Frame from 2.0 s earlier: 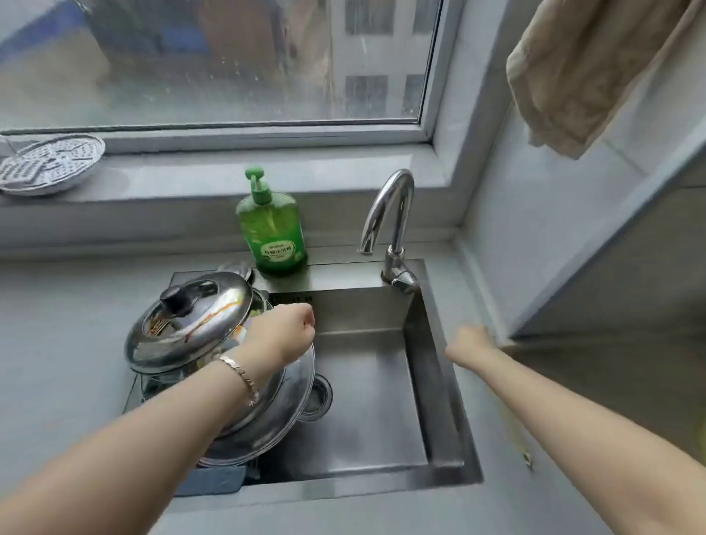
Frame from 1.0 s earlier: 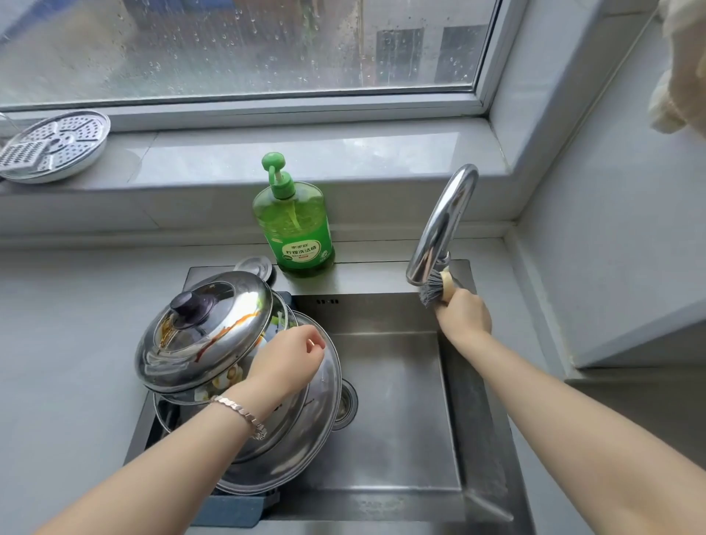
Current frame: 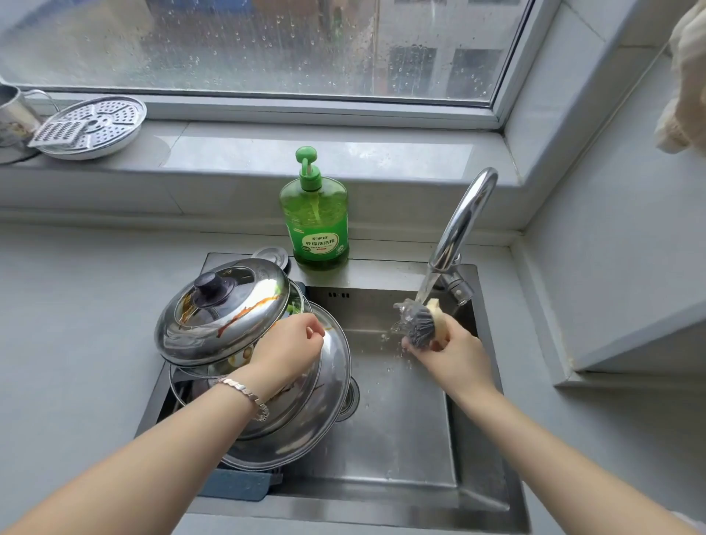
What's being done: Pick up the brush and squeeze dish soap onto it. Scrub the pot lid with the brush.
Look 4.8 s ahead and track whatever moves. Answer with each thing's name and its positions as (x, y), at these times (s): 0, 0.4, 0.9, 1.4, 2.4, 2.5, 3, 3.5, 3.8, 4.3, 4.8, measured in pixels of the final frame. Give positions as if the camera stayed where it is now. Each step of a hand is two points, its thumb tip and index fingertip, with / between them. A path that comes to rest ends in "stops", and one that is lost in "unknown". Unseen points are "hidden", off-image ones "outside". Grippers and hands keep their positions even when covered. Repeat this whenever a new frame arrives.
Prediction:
dish brush with beige handle: (428, 325) (451, 296) (424, 367) (346, 330) (316, 206) (313, 204) (311, 214) (321, 309) (330, 324) (327, 326) (354, 319)
steel pot lid with dark knob: (222, 310) (222, 310) (222, 310) (222, 310) (222, 310) (222, 310) (222, 310) (231, 309) (219, 307) (214, 296) (224, 296)
left hand: (312, 331)/(325, 335) (305, 319)/(319, 323) (305, 316)/(317, 320) (278, 239)/(288, 220) (328, 148)/(328, 172) (329, 144)/(328, 168) (309, 125)/(315, 137) (204, 330)/(200, 353) (184, 323)/(179, 347) (196, 301)/(193, 313) (205, 288)/(187, 292)
right hand: (403, 339)/(415, 320) (436, 302)/(443, 318) (433, 384)/(430, 358) (342, 333)/(343, 349) (329, 196)/(320, 220) (326, 195)/(315, 218) (324, 204)/(314, 229) (324, 298)/(320, 312) (333, 313)/(330, 319) (330, 315)/(328, 322) (341, 325)/(354, 296)

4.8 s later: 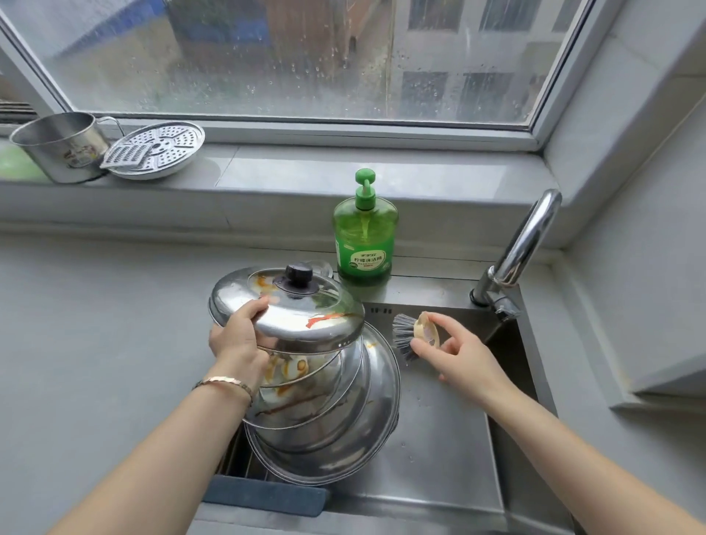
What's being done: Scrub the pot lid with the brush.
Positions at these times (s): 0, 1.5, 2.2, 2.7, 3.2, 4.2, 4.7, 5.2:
dish brush with beige handle: (419, 333) (456, 400) (497, 383) (481, 400) (505, 344) (473, 403) (463, 391) (448, 380)
steel pot lid with dark knob: (287, 309) (400, 372) (411, 370) (420, 398) (454, 419) (416, 389) (410, 378) (395, 346)
left hand: (273, 301)/(253, 304) (386, 345)/(375, 346) (383, 339)/(378, 340) (395, 361)/(394, 362) (416, 335)/(421, 345) (405, 369)/(400, 368) (404, 351)/(388, 353) (383, 324)/(374, 333)
right hand: (409, 339)/(417, 310) (446, 405)/(448, 386) (488, 384)/(490, 359) (475, 395)/(472, 375) (457, 370)/(466, 369) (466, 387)/(471, 405) (458, 373)/(451, 362) (438, 390)/(452, 345)

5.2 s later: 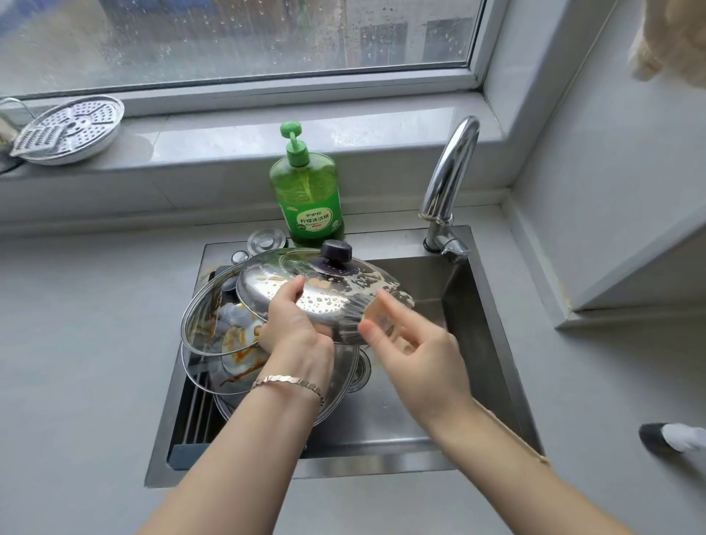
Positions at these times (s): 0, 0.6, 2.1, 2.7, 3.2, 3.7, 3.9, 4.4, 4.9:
dish brush with beige handle: (375, 315) (418, 311) (461, 275) (435, 269) (385, 314) (411, 300) (385, 300) (398, 299) (438, 281)
steel pot lid with dark knob: (324, 292) (323, 299) (365, 339) (372, 321) (344, 318) (350, 308) (342, 304) (318, 278) (330, 283)
left hand: (315, 274)/(310, 285) (302, 276)/(298, 285) (336, 300)/(341, 303) (373, 316)/(377, 314) (347, 309)/(331, 307) (347, 299)/(337, 295) (327, 274)/(333, 284) (292, 254)/(293, 266) (289, 265)/(301, 266)
right hand: (365, 326)/(378, 283) (413, 312)/(420, 285) (429, 280)/(440, 289) (385, 275)/(396, 286) (381, 312)/(386, 288) (398, 300)/(403, 287) (376, 312)/(385, 283) (386, 315)/(390, 290) (426, 285)/(433, 267)

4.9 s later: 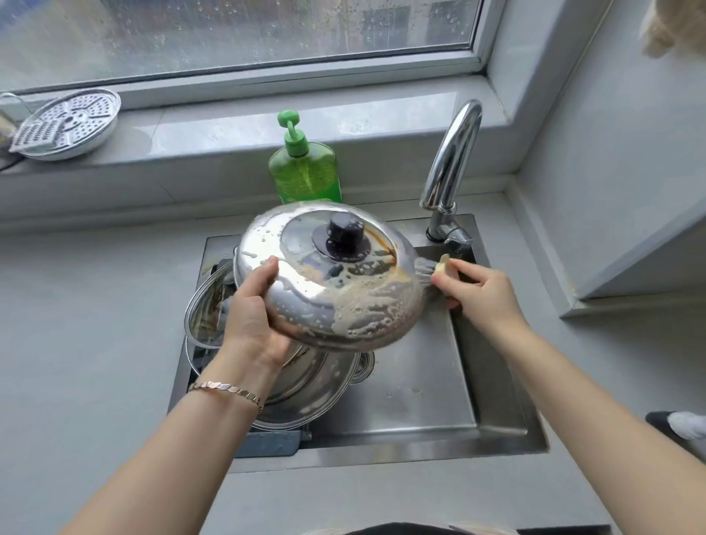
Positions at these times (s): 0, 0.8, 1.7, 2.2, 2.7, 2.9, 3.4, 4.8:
dish brush with beige handle: (440, 271) (404, 297) (443, 279) (456, 275) (459, 309) (440, 309) (417, 305) (465, 284)
steel pot lid with dark knob: (330, 275) (350, 308) (382, 343) (394, 325) (395, 315) (384, 314) (346, 279) (390, 324)
left hand: (289, 257)/(301, 259) (327, 281)/(331, 282) (353, 273)/(359, 283) (396, 310)/(390, 306) (389, 296)/(381, 299) (371, 293)/(369, 297) (332, 259)/(330, 264) (361, 299)/(365, 301)
right hand: (427, 276)/(435, 258) (396, 308)/(398, 278) (393, 307)/(406, 307) (418, 276)/(429, 297) (447, 311)/(445, 291) (432, 302)/(430, 282) (412, 311)/(418, 286) (459, 283)/(462, 261)

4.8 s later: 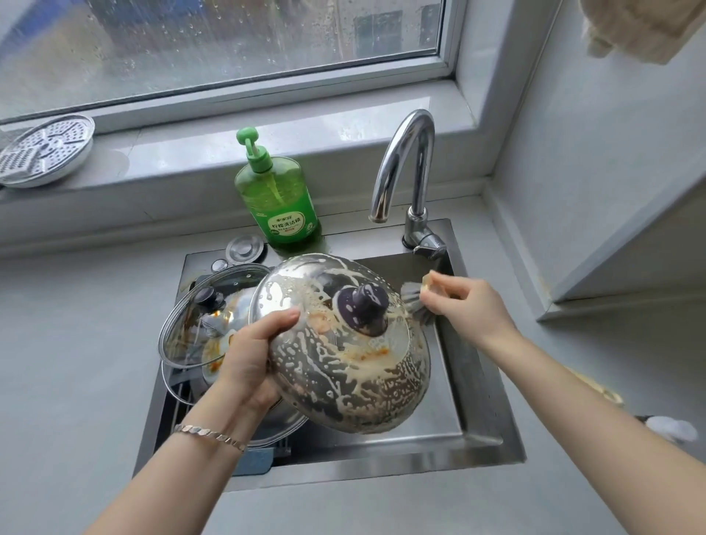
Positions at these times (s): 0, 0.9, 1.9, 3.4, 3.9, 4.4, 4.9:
dish brush with beige handle: (425, 295) (392, 316) (401, 313) (424, 324) (420, 354) (451, 288) (497, 266)
steel pot lid with dark knob: (341, 341) (332, 351) (339, 355) (327, 339) (326, 326) (397, 302) (410, 359)
left hand: (309, 317)/(317, 317) (328, 329)/(318, 317) (318, 344)/(317, 327) (290, 320)/(299, 313) (314, 300)/(318, 306) (380, 253)/(392, 266) (352, 383)/(338, 361)
right hand: (416, 294)/(422, 271) (389, 300)/(389, 284) (396, 314)/(398, 295) (421, 314)/(421, 300) (413, 338)/(417, 359) (445, 310)/(448, 255) (483, 310)/(484, 303)

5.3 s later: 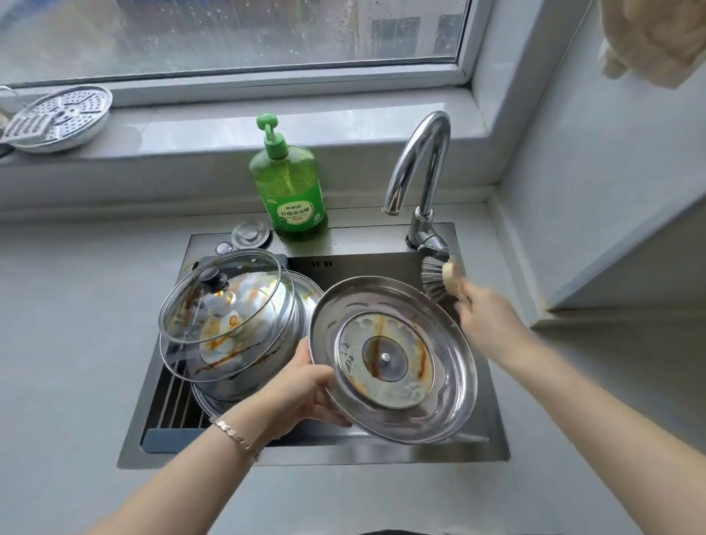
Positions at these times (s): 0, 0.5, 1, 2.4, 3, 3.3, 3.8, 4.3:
dish brush with beige handle: (447, 278) (391, 284) (353, 297) (463, 304) (426, 242) (366, 287) (345, 297) (389, 282)
steel pot lid with dark knob: (392, 359) (397, 356) (409, 343) (364, 307) (392, 371) (397, 356) (402, 348) (381, 354)
left hand: (342, 388)/(345, 340) (351, 379)/(362, 322) (352, 379)/(361, 310) (332, 365)/(313, 303) (301, 367)/(332, 333) (331, 368)/(347, 315) (330, 371)/(345, 312) (314, 380)/(328, 319)
right hand: (457, 296)/(444, 285) (402, 306)/(387, 284) (365, 320)/(346, 292) (421, 317)/(446, 314) (422, 270)/(428, 238) (382, 311)/(363, 284) (371, 318)/(345, 291) (409, 300)/(387, 277)

